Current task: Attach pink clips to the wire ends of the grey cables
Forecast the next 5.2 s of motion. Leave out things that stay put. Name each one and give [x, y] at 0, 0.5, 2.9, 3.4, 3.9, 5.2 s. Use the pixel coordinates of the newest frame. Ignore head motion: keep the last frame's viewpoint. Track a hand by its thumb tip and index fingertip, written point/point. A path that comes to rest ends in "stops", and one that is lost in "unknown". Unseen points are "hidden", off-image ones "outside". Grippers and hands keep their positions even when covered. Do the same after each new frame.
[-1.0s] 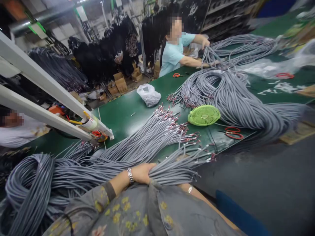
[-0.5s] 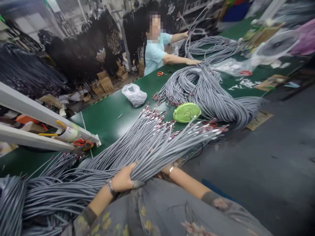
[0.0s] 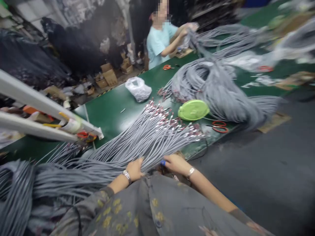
bundle of grey cables: [153, 159] [153, 175] [144, 167] [136, 173] [136, 164] [159, 156]
left hand: [143, 175]/[144, 158] [146, 190]/[140, 185] unknown
right hand: [164, 161]/[166, 165] [149, 165]/[148, 164] [127, 182]/[123, 180] [193, 207]/[185, 202] [207, 209]/[198, 210] [158, 151]/[153, 150]

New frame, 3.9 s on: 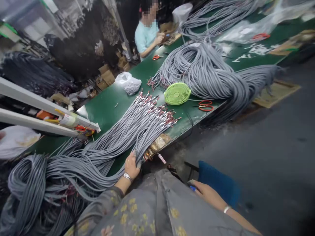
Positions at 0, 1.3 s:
bundle of grey cables: [135, 155] [156, 145]
left hand: [138, 164]/[137, 153] [152, 159]/[151, 153]
right hand: [195, 185]/[189, 188] [149, 139]/[146, 140]

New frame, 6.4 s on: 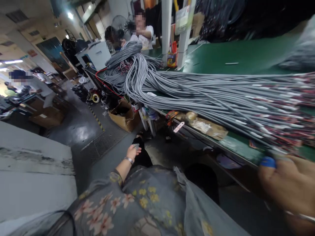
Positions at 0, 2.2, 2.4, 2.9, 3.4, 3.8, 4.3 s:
purple water bottle: hidden hidden hidden [208, 148] [190, 138] [166, 122] [148, 127]
left hand: [138, 146]/[139, 145] [183, 157]/[197, 156] [231, 198]/[236, 181] [188, 194]/[204, 130] [174, 162]/[182, 119] [145, 124]/[152, 117] [143, 129]/[150, 126]

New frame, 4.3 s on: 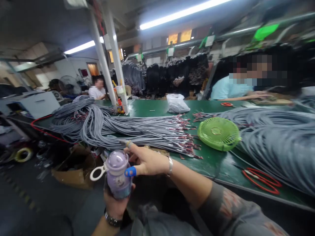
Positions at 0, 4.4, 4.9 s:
purple water bottle: [118, 174] hidden outside
right hand: [124, 180]/[118, 151] outside unknown

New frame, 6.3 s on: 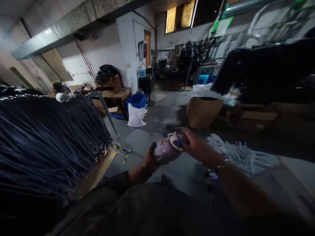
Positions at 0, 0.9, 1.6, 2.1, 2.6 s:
purple water bottle: [168, 148] [164, 92] [171, 82] [177, 75] [172, 72]
left hand: [154, 141]/[167, 144] [159, 91]/[164, 92] [167, 82]/[170, 82] [173, 75]/[177, 75] [168, 73]/[171, 72]
right hand: [175, 141]/[175, 132] [167, 90]/[167, 89] [174, 79]/[174, 79] [180, 73]/[179, 73] [175, 69]/[173, 69]

